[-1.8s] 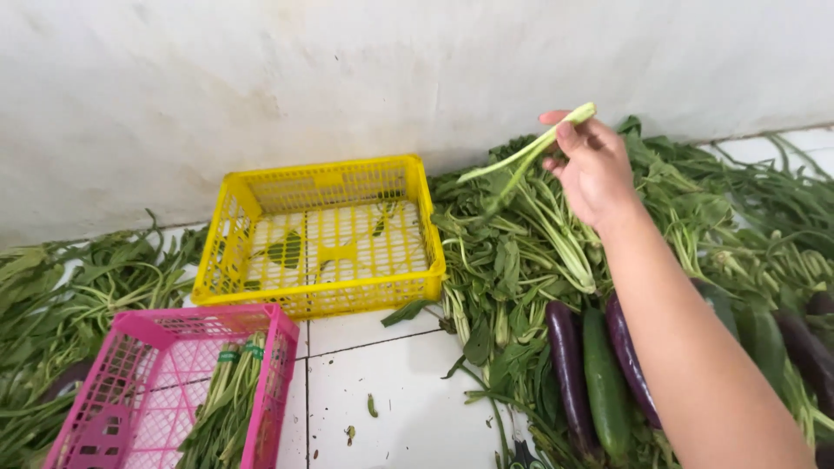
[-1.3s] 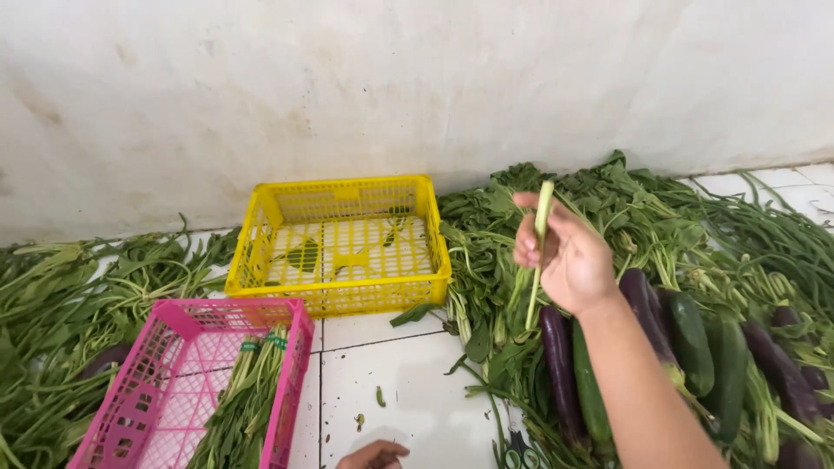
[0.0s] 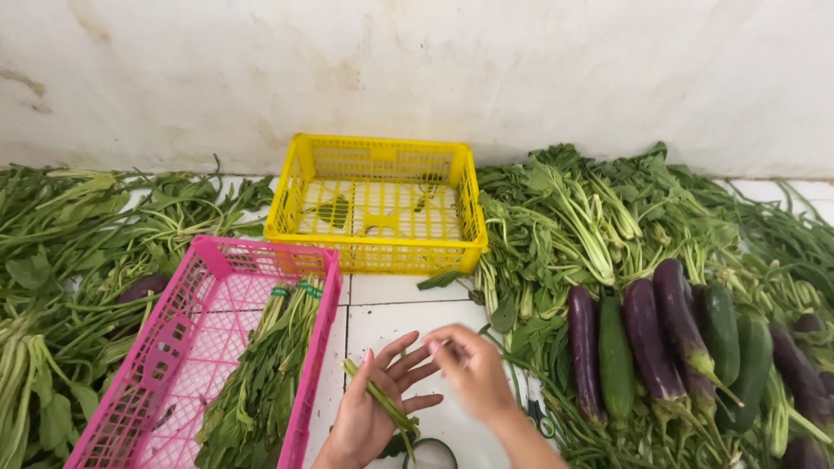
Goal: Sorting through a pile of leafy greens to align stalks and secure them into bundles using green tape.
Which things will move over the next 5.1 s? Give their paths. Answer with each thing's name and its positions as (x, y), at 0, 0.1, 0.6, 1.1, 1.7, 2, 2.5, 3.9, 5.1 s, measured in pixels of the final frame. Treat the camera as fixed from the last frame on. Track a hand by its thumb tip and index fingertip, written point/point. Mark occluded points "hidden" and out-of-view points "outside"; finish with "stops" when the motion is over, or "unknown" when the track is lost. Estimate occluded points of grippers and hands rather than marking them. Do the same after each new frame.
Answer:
bunch of leafy green stalks: (383, 400) (386, 400) (385, 406) (367, 389) (373, 390) (374, 389) (382, 397) (383, 397) (415, 434)
leafy green stalk: hidden hidden hidden hidden (549, 235) (540, 235) (571, 184) (616, 242) hidden
left hand: (369, 349)/(416, 335) (373, 352)/(420, 338) (394, 375)/(422, 361) (393, 380)/(419, 374) (395, 378)/(422, 372) (395, 378)/(424, 372) (399, 379)/(427, 372) (352, 353)/(408, 345) (380, 371)/(440, 359)
right hand: (432, 351)/(423, 345) (461, 325)/(454, 318) (572, 271)/(565, 259) (559, 229)/(560, 221) (570, 227)/(565, 229) (553, 231)/(556, 238) (588, 158)/(590, 148) (622, 202)/(610, 164) (416, 425)/(406, 396)

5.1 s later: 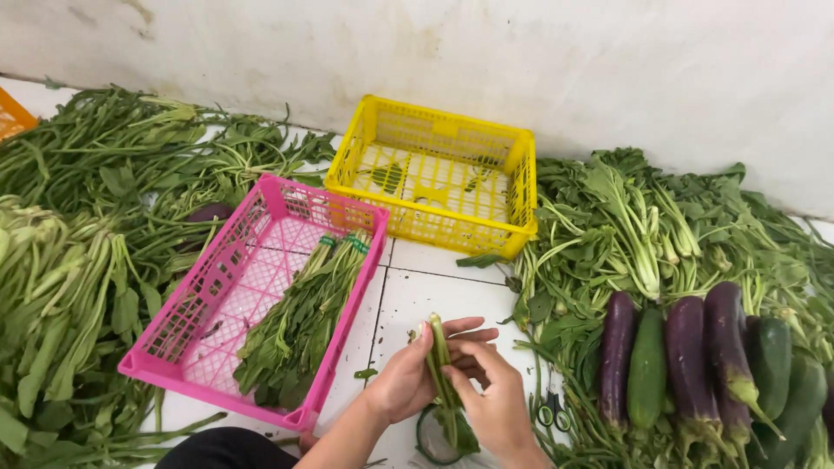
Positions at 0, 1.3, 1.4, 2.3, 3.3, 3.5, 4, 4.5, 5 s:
bunch of leafy green stalks: (446, 384) (432, 392) (435, 390) (427, 372) (424, 376) (426, 379) (421, 368) stops
small green leaf sprig: hidden hidden hidden hidden hidden (580, 255) (512, 245) hidden hidden
thin pale green stalk: hidden hidden hidden hidden hidden hidden hidden (553, 233) (664, 207)
left hand: (425, 319)/(481, 322) (422, 321)/(451, 321) (423, 325)/(451, 324) (424, 334)/(452, 332) (422, 332)/(450, 335) stops
right hand: (447, 378)/(442, 350) (528, 318)/(523, 306) (561, 312)/(554, 302) (640, 314)/(634, 300) (565, 263)/(558, 269) (620, 216)/(606, 221) (532, 241)/(514, 269) (556, 256)/(544, 259) (725, 193)/(733, 196)

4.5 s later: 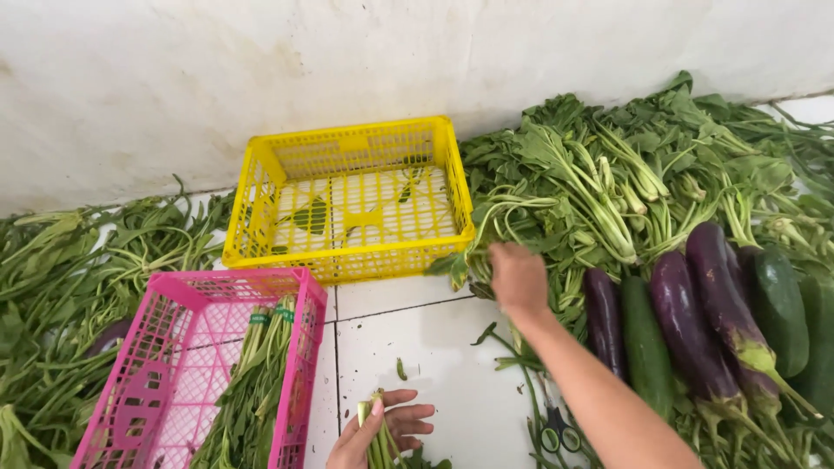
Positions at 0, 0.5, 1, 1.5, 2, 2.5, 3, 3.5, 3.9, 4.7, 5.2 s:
bunch of leafy green stalks: (379, 443) (380, 446) (378, 464) outside outside outside (375, 460) (374, 445) (377, 448) (382, 457) (388, 468)
thin pale green stalk: (493, 228) (596, 179) (573, 265) (465, 447) hidden hidden hidden hidden hidden hidden hidden
leafy green stalk: hidden hidden hidden hidden hidden hidden hidden (524, 206) (528, 205) (551, 221) (593, 198)
left hand: (376, 404)/(410, 395) (374, 405)/(408, 395) (362, 405)/(384, 375) (343, 426)/(378, 392) (352, 445)/(379, 400) (339, 400)/(374, 374) (348, 396)/(383, 373) (354, 393)/(387, 371) (355, 392)/(388, 373) (361, 395)/(394, 378) (350, 393)/(390, 369)
right hand: (504, 254)/(492, 260) (660, 145)/(670, 145) (585, 223)/(565, 202) (456, 400)/(443, 375) outside/(341, 455) (482, 304)/(474, 294) (513, 275)/(511, 253) (554, 220)/(548, 185) (561, 227)/(557, 218) (581, 223)/(576, 223) (640, 159)/(623, 146)

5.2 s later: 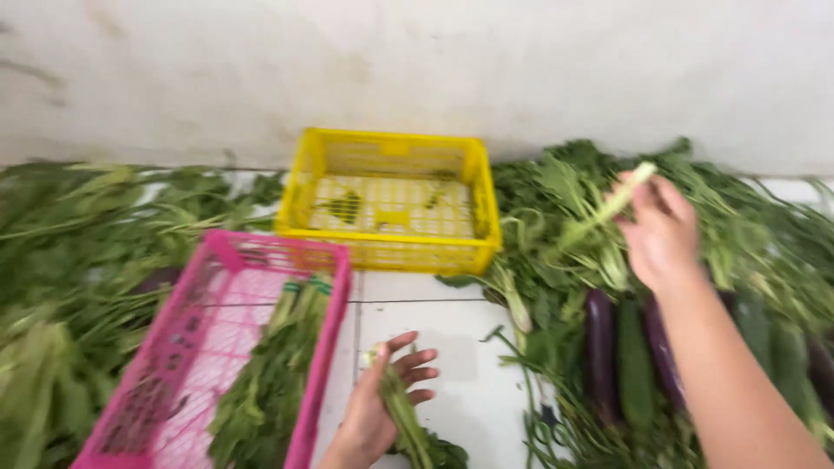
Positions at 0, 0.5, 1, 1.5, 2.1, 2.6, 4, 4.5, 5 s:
bunch of leafy green stalks: (405, 417) (391, 418) (392, 433) (392, 428) (387, 396) (395, 391) stops
leafy green stalk: (602, 212) (512, 348) hidden hidden hidden hidden hidden hidden hidden
leafy green stalk: hidden hidden hidden hidden (589, 222) (586, 176) (578, 229) (534, 259) (506, 272)
left hand: (380, 347)/(413, 336) (370, 348)/(407, 331) (341, 350)/(408, 337) (371, 354)/(389, 352) (376, 354)/(399, 346) (381, 350)/(411, 349) (387, 353)/(417, 354) stops
right hand: (642, 184)/(630, 174) (522, 312)/(510, 291) (371, 388)/(374, 375) (406, 359)/(400, 351) (579, 267)/(589, 250) (620, 185)/(621, 176) (584, 199)/(573, 204) (554, 235)/(546, 238) (536, 254)/(520, 255)

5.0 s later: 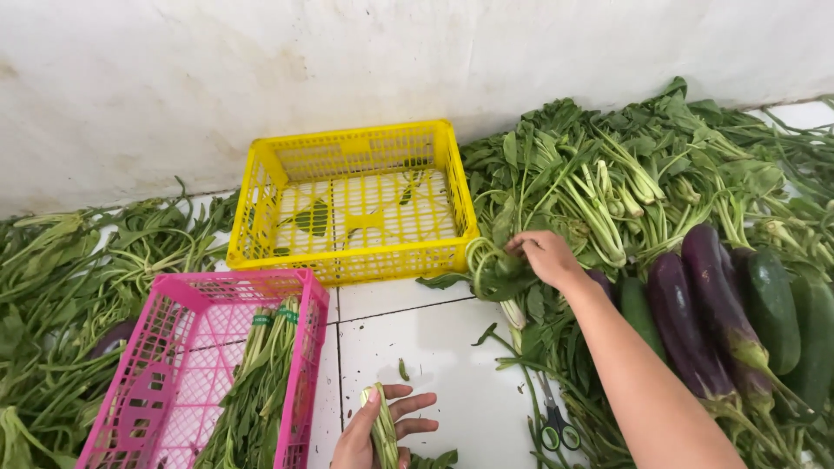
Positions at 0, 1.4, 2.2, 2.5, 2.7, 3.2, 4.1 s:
leafy green stalk: hidden (533, 183) (526, 82) hidden hidden hidden hidden
leafy green stalk: hidden hidden hidden hidden hidden (559, 223) (697, 74)
right hand: (526, 247)/(509, 249) (558, 158)/(551, 149) (580, 102)/(586, 90) (582, 251)/(568, 237) (580, 245)/(569, 224) (588, 232)/(592, 218) (816, 43)/(828, 30)

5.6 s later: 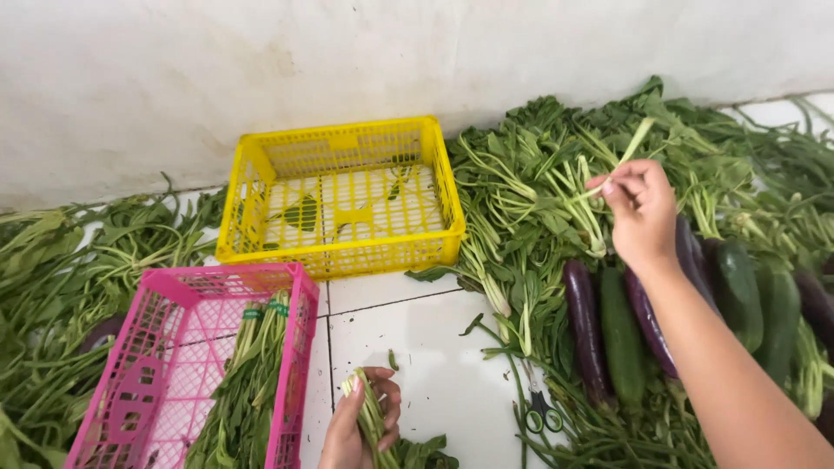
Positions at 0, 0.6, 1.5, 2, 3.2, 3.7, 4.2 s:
bunch of leafy green stalks: (373, 423) outside outside (368, 438) (375, 443) (392, 444) (395, 447)
short leafy green stalk: hidden hidden (522, 310) (532, 306) (442, 382) hidden hidden
left hand: (362, 382)/(391, 373) (330, 408)/(372, 381) (320, 390)/(334, 409) (347, 377)/(362, 385) (354, 394)/(375, 384) (382, 403)/(398, 363) (377, 399)/(404, 377)
right hand: (609, 182)/(614, 173) (389, 457)/(370, 440) (528, 355)/(519, 338) (530, 332)/(538, 317) (443, 376)/(432, 347) (391, 421)/(379, 363) (402, 423)/(379, 390)

